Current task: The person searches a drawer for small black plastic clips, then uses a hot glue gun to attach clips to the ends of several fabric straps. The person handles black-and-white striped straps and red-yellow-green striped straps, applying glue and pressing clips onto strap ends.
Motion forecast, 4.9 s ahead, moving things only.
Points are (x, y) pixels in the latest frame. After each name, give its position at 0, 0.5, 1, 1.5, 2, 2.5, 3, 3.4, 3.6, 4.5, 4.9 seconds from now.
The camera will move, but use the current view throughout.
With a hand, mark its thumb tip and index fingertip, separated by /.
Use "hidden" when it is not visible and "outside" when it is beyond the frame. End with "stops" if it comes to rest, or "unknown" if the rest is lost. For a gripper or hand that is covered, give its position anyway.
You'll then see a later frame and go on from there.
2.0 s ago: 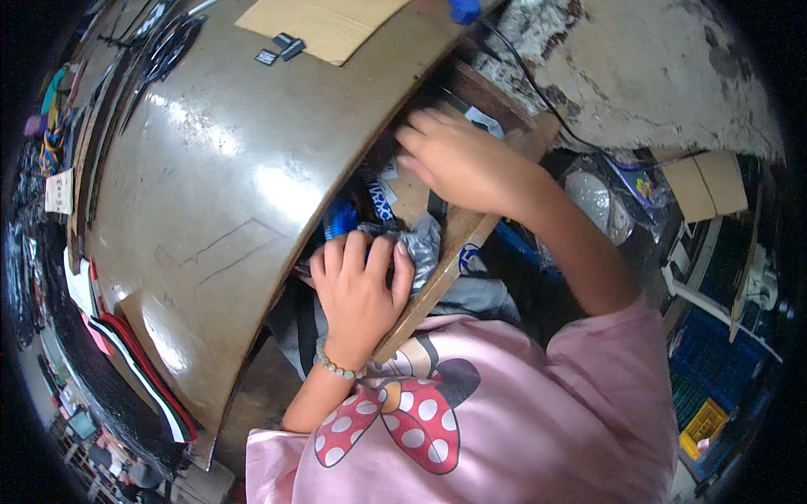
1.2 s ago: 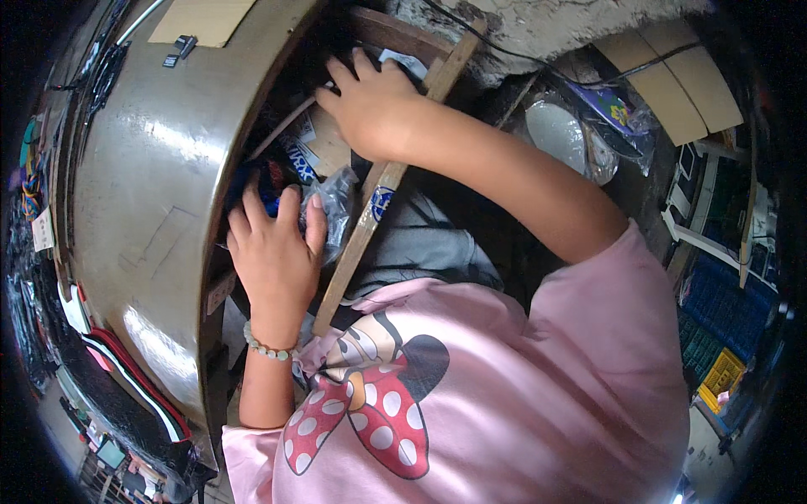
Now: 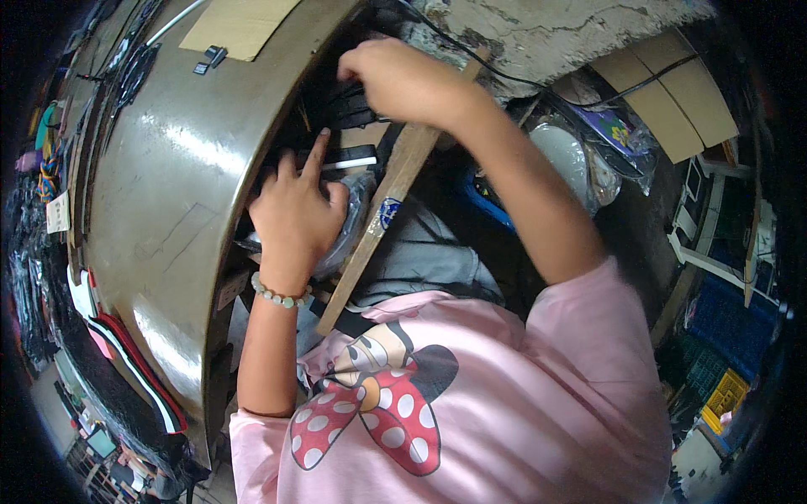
clear plastic bag of black parts: (347, 220) (354, 221) (354, 219) (358, 224) (361, 223) (362, 215) stops
short white stick: (353, 163) (353, 163) (323, 118) (305, 183) stops
left hand: (327, 187)/(321, 133) (331, 192)/(310, 146) (342, 173)/(306, 126) (348, 184)/(320, 140) (343, 185)/(322, 152) (336, 198)/(324, 168) (338, 200)/(327, 180) (339, 200)/(332, 175) (339, 199)/(333, 175) (343, 161)/(318, 141) (338, 173)/(321, 151)
right hand: (364, 76)/(346, 74) (350, 70)/(330, 64) (373, 80)/(369, 78) (362, 97)/(362, 88) (365, 93)/(361, 87) (231, 37)/(248, 18) (332, 148)/(336, 126) (352, 127)/(346, 112) (367, 126)/(362, 109) (380, 122)/(373, 109) (384, 108)/(378, 95)

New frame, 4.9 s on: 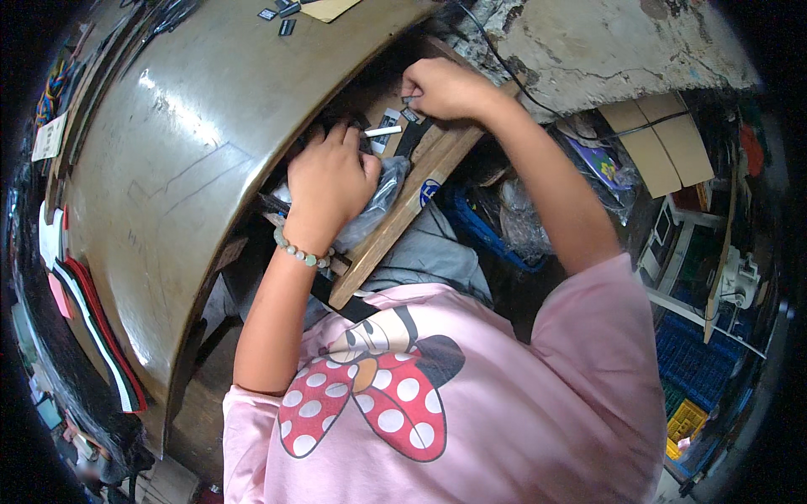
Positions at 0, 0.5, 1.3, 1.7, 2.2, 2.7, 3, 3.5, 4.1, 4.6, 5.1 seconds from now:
small black clip: (410, 115) (413, 114) outside stops
left hand: (365, 155)/(348, 132) (366, 156)/(352, 135) (364, 163)/(374, 127) (361, 163)/(372, 127) (360, 162)/(372, 127) (362, 165)/(369, 131) (366, 166)/(373, 131) (372, 167)/(373, 134) (370, 167)/(374, 126) (373, 168)/(380, 133) (373, 169)/(379, 136)
right hand: (414, 107)/(410, 94) (418, 120)/(413, 105) (414, 80)/(389, 67) (404, 73)/(390, 64) (402, 75)/(367, 68) (393, 94)/(379, 93) (375, 112)/(368, 95) (384, 101)/(380, 97) (390, 64)/(395, 62) (415, 65)/(414, 64) (431, 97)/(433, 92)

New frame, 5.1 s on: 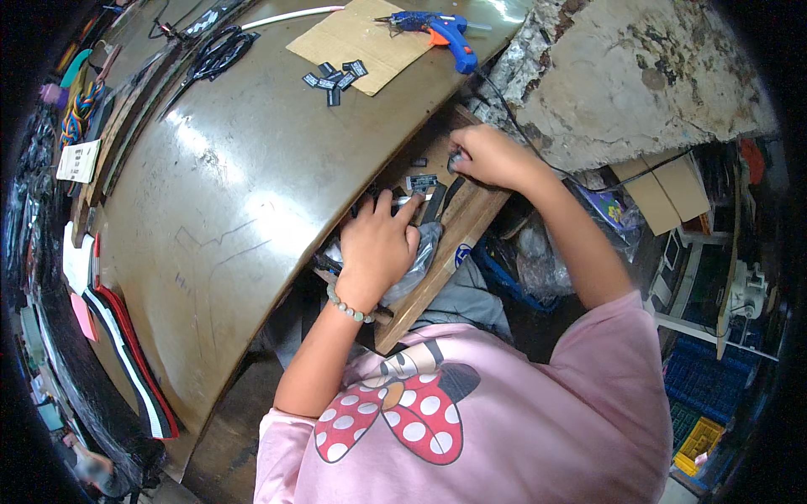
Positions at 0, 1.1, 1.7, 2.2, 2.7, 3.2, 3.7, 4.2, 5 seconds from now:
wooden drawer with blue sticker: (443, 222) (443, 222) (443, 222) (443, 222) (443, 222) (443, 222) (443, 222) (443, 222) (451, 236)
clear plastic bag of black parts: (422, 255) (422, 254) (421, 255) (424, 253) (425, 253) (425, 253) (425, 252) (419, 253) (429, 275)
left hand: (408, 228)/(412, 197) (408, 229)/(414, 198) (408, 228)/(414, 197) (410, 229)/(414, 199) (410, 229)/(414, 199) (409, 227)/(416, 198) (411, 228)/(413, 199) (405, 226)/(407, 194) (418, 244)/(425, 212)
right hand: (457, 159)/(458, 153) (461, 157)/(449, 152) (474, 166)/(471, 164) (462, 157)/(465, 151) (465, 167)/(463, 158) (423, 163)/(419, 152) (421, 165)/(425, 161) (427, 77)/(429, 71) (457, 283)/(469, 272)

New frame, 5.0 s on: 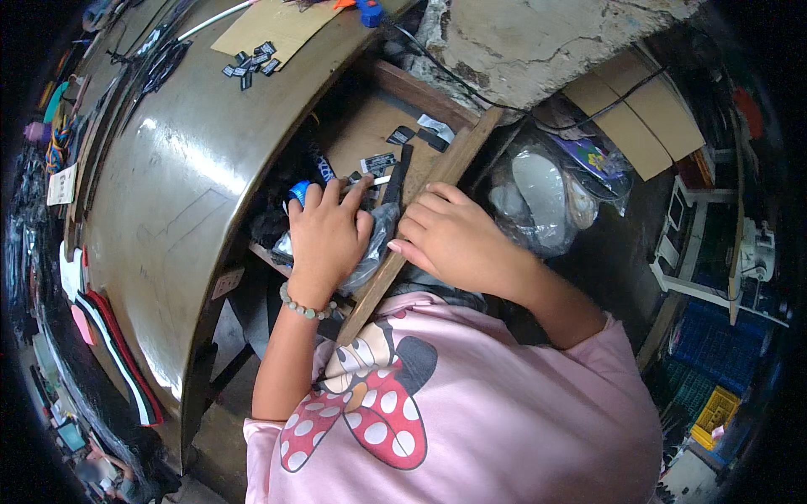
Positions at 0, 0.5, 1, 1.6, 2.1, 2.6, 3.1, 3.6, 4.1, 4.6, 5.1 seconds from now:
shiny blue packet: (300, 193) (298, 191) (298, 194) hidden hidden hidden hidden hidden hidden (355, 204) (321, 209)
left hand: (358, 211)/(365, 177) (355, 210)/(361, 178) (357, 210)/(340, 188) (358, 208)/(342, 187) (357, 205)/(340, 187) (358, 207)/(341, 190) (360, 207)/(342, 188) (356, 205)/(339, 188) (357, 207)/(340, 192) stops
right hand: (396, 247)/(413, 235) (353, 120)/(329, 111) (357, 92)/(323, 89) (350, 140)/(345, 127) (382, 145)/(354, 129) (377, 89)/(358, 82) (343, 131)/(348, 123) (368, 90)/(376, 82) (373, 122)/(362, 110) (387, 185)/(386, 177) (325, 68)/(334, 61)

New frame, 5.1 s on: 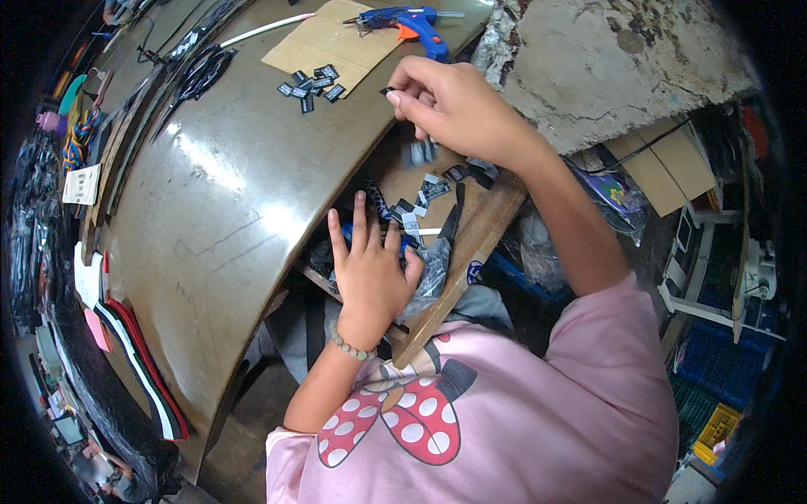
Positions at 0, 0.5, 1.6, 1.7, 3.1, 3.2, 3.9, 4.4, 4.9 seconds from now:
clear plastic bag of black parts: (426, 275) (428, 276) (421, 265) (407, 271) (451, 203) (446, 192) stops
shiny blue packet: (372, 237) (369, 236) (413, 234) stops
small black clip: (386, 92) (383, 99) (320, 110) stops
left hand: (408, 250)/(391, 226) (410, 252)/(392, 226) (412, 277)/(401, 243) (399, 299)/(382, 252) (398, 298)/(382, 276) (410, 292)/(387, 262) (343, 261)/(341, 222) (337, 247)/(334, 221) (322, 243)/(317, 229)
right hand: (396, 104)/(401, 97) (384, 108)/(387, 101) (441, 122)/(432, 96) (493, 189)/(490, 173) (415, 165)/(417, 150) (422, 154)/(418, 134) (403, 161)/(407, 142) (406, 146)/(408, 127) (404, 147)/(404, 129)

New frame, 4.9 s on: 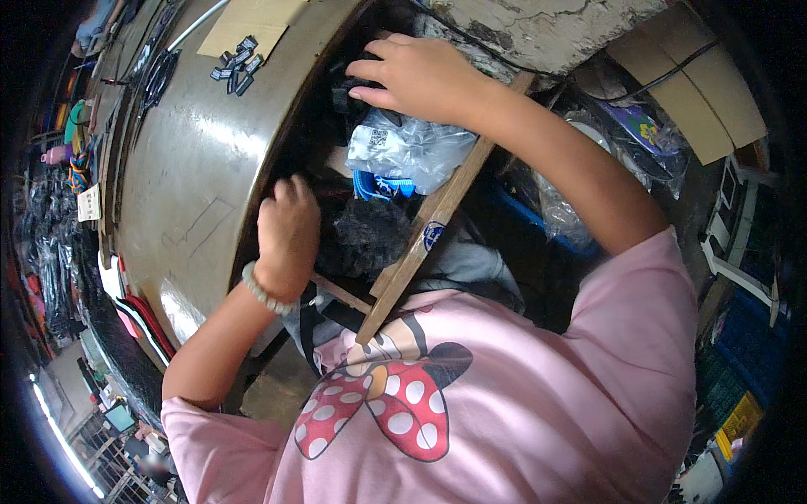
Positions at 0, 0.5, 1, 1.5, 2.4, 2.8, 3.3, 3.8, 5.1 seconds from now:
wooden drawer with blue sticker: (388, 202) (388, 202) (391, 191) (414, 156) (321, 170) hidden hidden hidden hidden
wooden drawer with plain front: hidden hidden hidden hidden hidden hidden (268, 362) (281, 380) (280, 380)
crumpled black plastic bag: (372, 233) (372, 233) (395, 236) hidden hidden hidden hidden hidden hidden
white paper sheet: hidden hidden hidden hidden hidden hidden hidden (273, 389) (278, 404)
left hand: (297, 210)/(293, 196) (323, 212)/(314, 197) (390, 268)/(389, 227) (387, 225)/(368, 210) (308, 295)/(284, 254) (274, 346)/(279, 327) (261, 389)/(256, 358) (307, 405)/(310, 370) (305, 401)/(302, 373)
right hand: (356, 95)/(356, 75) (334, 175)/(311, 139) (465, 161)/(463, 128) (463, 164)/(433, 159) (332, 180)/(320, 155) (330, 213)/(324, 191) outside (264, 385)/(258, 381) (288, 399)/(277, 401)

